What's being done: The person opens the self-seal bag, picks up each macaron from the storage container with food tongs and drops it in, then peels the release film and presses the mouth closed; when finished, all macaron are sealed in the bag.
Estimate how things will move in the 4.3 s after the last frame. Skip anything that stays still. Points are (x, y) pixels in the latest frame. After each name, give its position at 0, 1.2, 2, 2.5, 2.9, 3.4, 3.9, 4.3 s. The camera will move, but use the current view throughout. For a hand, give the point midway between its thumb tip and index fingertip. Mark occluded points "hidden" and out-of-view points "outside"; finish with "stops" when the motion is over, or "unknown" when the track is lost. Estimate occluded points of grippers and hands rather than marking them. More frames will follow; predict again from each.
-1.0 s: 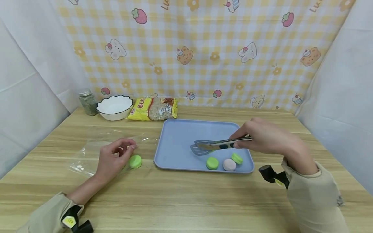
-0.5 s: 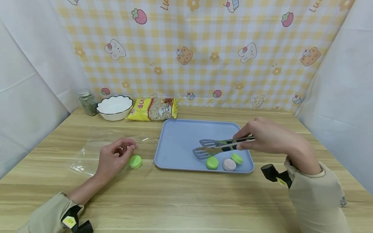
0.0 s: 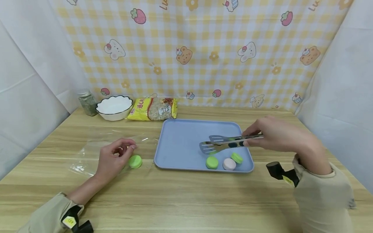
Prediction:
metal food tongs: (233, 142) (264, 148) (229, 140) (182, 137) (166, 140) (151, 145) (167, 137) (196, 126)
green macaron: (236, 158) (240, 157) (199, 142) (155, 142) (142, 144) (135, 148) (128, 152) (128, 152)
left hand: (131, 147) (131, 147) (130, 146) (124, 139) stops
right hand: (242, 143) (275, 148) (240, 140) (192, 138) (175, 140) (160, 149) (175, 137) (207, 125)

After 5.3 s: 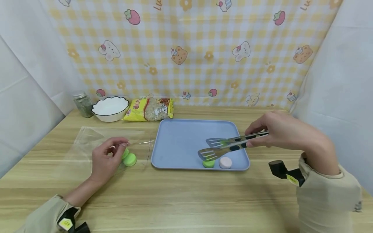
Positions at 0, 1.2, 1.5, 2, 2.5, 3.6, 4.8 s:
metal food tongs: (234, 144) (228, 147) (228, 147) (230, 147) (254, 145) (252, 151) (161, 142)
pale pink macaron: (226, 162) (226, 162) (226, 162) (226, 162) (226, 162) (226, 161) (138, 147)
right hand: (244, 143) (236, 148) (236, 147) (240, 147) (265, 145) (262, 151) (168, 143)

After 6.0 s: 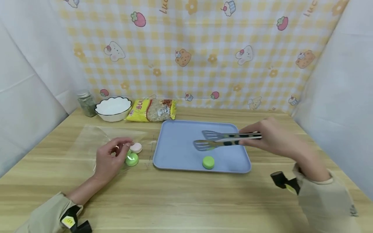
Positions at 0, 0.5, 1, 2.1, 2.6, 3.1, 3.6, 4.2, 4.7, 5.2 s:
metal food tongs: (227, 139) (233, 144) (235, 152) (234, 152) (230, 153) (228, 152) (227, 154) stops
green macaron: (209, 162) (209, 162) (209, 162) (209, 161) (203, 161) (196, 161) (186, 160) stops
right hand: (236, 139) (244, 144) (244, 152) (244, 154) (240, 153) (238, 152) (237, 153) (236, 154) stops

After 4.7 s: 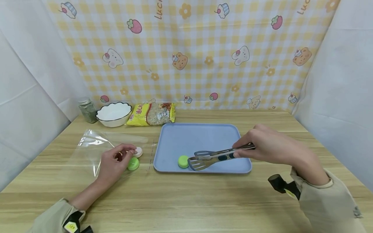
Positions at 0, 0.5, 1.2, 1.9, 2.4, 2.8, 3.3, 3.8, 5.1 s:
metal food tongs: (223, 155) (223, 156) (215, 154) (211, 153) (206, 153) (205, 154) (204, 151) (191, 144) (164, 144)
green macaron: (184, 162) (184, 162) (184, 162) (182, 160) (173, 161) (165, 149) (165, 149) (165, 149) (141, 147)
left hand: (131, 152) (131, 153) (130, 153) (131, 153) (131, 152) (131, 152) (130, 152) (130, 152) (122, 144)
right hand: (231, 155) (231, 156) (225, 155) (220, 154) (217, 153) (215, 155) (212, 151) (196, 146) (171, 143)

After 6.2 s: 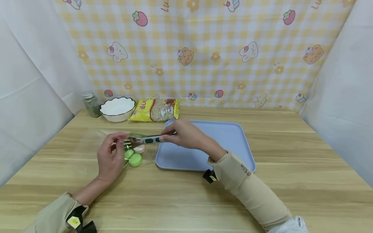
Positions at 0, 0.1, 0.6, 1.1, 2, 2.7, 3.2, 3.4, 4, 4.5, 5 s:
metal food tongs: (149, 139) (149, 140) (163, 135) (226, 122) (257, 130) (276, 123) (275, 135) (272, 145) (268, 148) stops
right hand: (158, 139) (157, 139) (172, 133) (239, 122) (268, 128) (287, 123) (282, 141) (277, 154) (251, 141) (161, 153) (144, 156)

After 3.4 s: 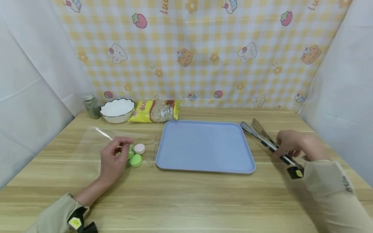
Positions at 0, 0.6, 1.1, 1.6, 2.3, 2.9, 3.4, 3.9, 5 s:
clear self-seal bag: (114, 151) (113, 151) (114, 151) (113, 150) (113, 151) (113, 151) (139, 133) (207, 164) (200, 158)
green macaron: (135, 161) (135, 161) (135, 161) (135, 161) (135, 161) (135, 161) (139, 152) hidden hidden
pale pink macaron: (139, 149) (139, 149) (139, 149) (139, 149) (139, 149) (139, 149) (141, 137) (205, 173) hidden
yellow macaron: hidden hidden hidden hidden hidden hidden (132, 146) (207, 184) hidden
left hand: (126, 143) (126, 144) (126, 144) (125, 144) (126, 144) (126, 143) (120, 130) (165, 133) (181, 130)
right hand: (276, 153) (250, 141) (162, 154) (145, 157) (143, 140) (152, 143) (147, 108) (199, 122) (218, 184)

